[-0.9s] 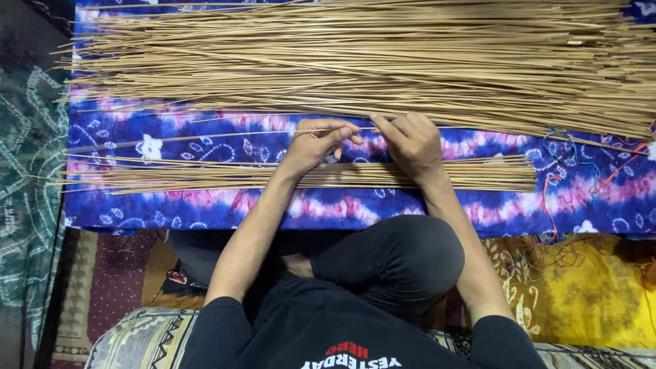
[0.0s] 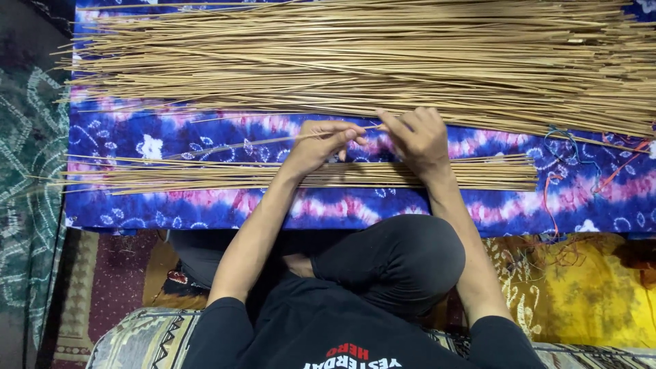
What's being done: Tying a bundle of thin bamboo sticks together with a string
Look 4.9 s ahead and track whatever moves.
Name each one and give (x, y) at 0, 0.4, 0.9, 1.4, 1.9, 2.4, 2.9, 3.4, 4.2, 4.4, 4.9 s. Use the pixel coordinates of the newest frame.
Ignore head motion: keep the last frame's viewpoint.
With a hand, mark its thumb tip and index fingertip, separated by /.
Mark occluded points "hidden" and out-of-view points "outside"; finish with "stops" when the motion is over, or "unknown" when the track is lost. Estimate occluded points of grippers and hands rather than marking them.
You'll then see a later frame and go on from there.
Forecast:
single thin bamboo stick: (195, 153) (196, 142) (195, 146) (194, 153) (199, 152) (196, 146) (191, 143) (188, 131) (186, 135) (187, 136) (190, 128)
left hand: (353, 133)/(360, 128) (346, 127)/(353, 122) (351, 129)/(357, 124) (350, 132)/(357, 127) (347, 129)/(355, 122) (354, 134)/(361, 130) (360, 137)/(366, 134) (358, 138)/(363, 135) (355, 131)/(360, 130) (351, 127)/(359, 118) (355, 134)/(364, 105)
right hand: (387, 126)/(379, 114) (389, 122)/(382, 111) (387, 124)/(377, 115) (385, 124)/(380, 113) (391, 121)/(381, 109) (382, 128)/(372, 126) (377, 132)/(365, 130) (368, 141)/(362, 134) (365, 141)/(366, 131) (368, 136)/(366, 127) (367, 136)/(363, 134)

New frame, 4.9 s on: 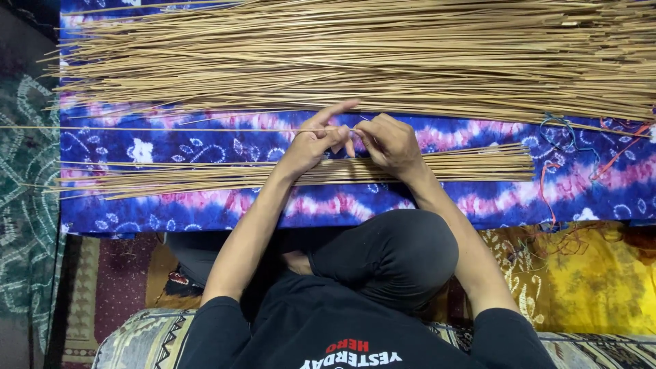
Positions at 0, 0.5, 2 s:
single thin bamboo stick: (180, 129) (191, 100) (216, 152)
left hand: (346, 129)/(355, 100) (346, 141)/(334, 142) (335, 132)/(348, 124)
right hand: (358, 131)/(355, 128) (368, 122)/(363, 123) (402, 127)/(394, 124)

